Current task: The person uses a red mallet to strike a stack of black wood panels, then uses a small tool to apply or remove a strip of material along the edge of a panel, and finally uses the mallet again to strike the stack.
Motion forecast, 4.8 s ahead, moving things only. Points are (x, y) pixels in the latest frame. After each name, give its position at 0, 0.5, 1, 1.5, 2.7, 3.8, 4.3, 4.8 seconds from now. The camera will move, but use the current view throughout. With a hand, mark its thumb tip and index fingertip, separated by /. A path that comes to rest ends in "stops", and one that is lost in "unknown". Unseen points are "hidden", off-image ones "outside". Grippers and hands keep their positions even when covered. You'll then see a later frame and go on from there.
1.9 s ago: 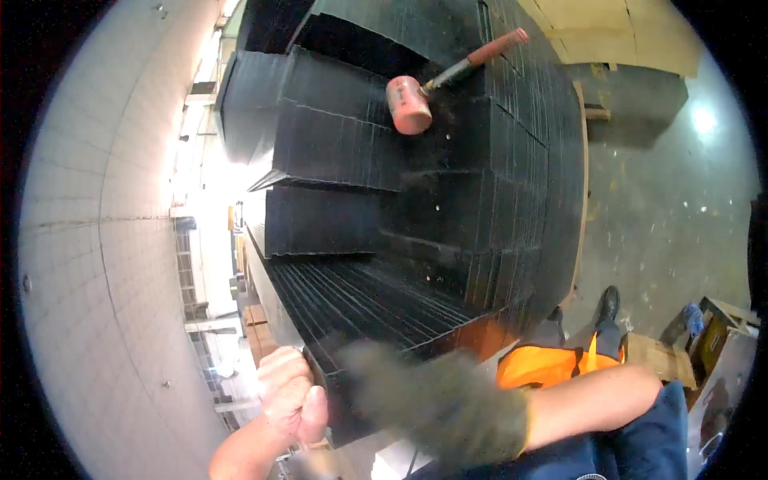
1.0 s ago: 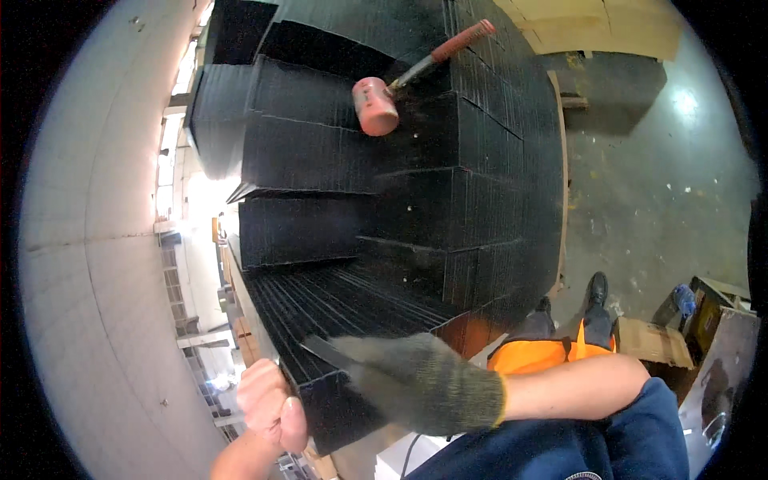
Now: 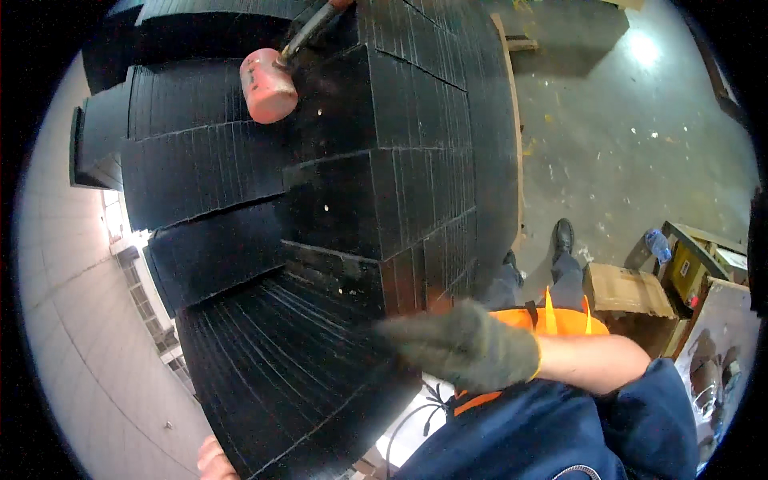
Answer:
red rubber mallet: (270, 84) (270, 84) (270, 84) (270, 84) (270, 84) (291, 77) (231, 108) (294, 305)
small flat dark scraper blade: (379, 330) (436, 310) (429, 305) hidden (300, 225) stops
left hand: outside/(254, 452) outside/(249, 448) outside/(254, 448) outside (220, 409)/(242, 435) (327, 449)/outside (324, 428)/(318, 457) (315, 430)/(311, 455)
right hand: (443, 346)/(421, 324) (436, 344)/(423, 328) (446, 319)/(428, 294) (347, 210)/(328, 203) (390, 376)/(328, 351) (333, 57)/(300, 49) (283, 131)/(269, 126) (354, 338)/(334, 338)

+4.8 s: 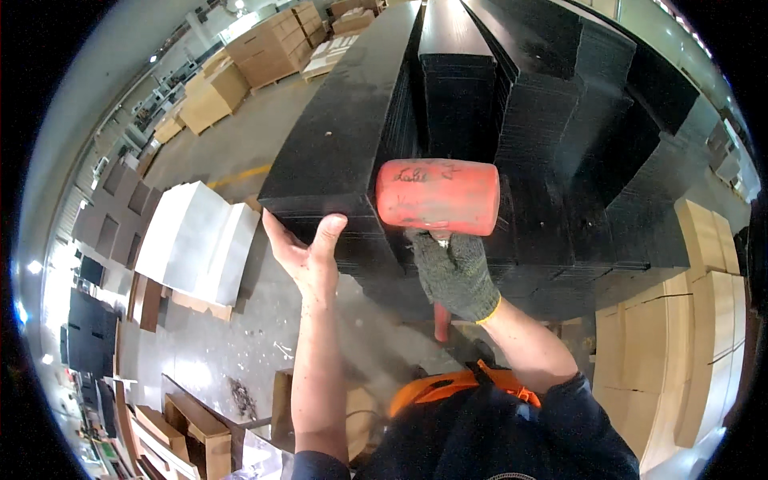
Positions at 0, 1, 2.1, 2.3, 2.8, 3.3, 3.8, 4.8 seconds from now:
red rubber mallet: (438, 199) (453, 256) (448, 190) (463, 195) (394, 293) (407, 251) (425, 258) (424, 291)
left hand: (342, 213)/(283, 189) (330, 213)/(280, 193) (266, 173)/(292, 172) (277, 174)/(297, 176) (285, 182)/(321, 173) (291, 181)/(326, 170) stops
right hand: (420, 247)/(415, 229) (421, 285)/(407, 251) (435, 247)/(414, 222) (438, 255)/(427, 226) (388, 304)/(386, 265) (399, 278)/(406, 238) (415, 283)/(412, 243) (415, 298)/(415, 261)

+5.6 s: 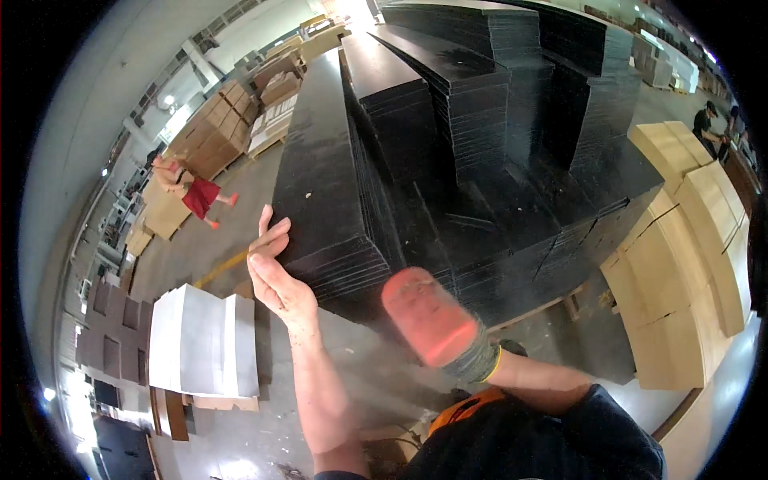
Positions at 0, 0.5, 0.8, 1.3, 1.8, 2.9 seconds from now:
red rubber mallet: (430, 317) (436, 240) (425, 241) (441, 223) (428, 230) (375, 354)
right hand: (413, 324)/(399, 294) (425, 282)/(416, 274) (418, 284)/(410, 269) (420, 276)/(415, 254) (415, 274)/(411, 244) (452, 286)/(421, 255)

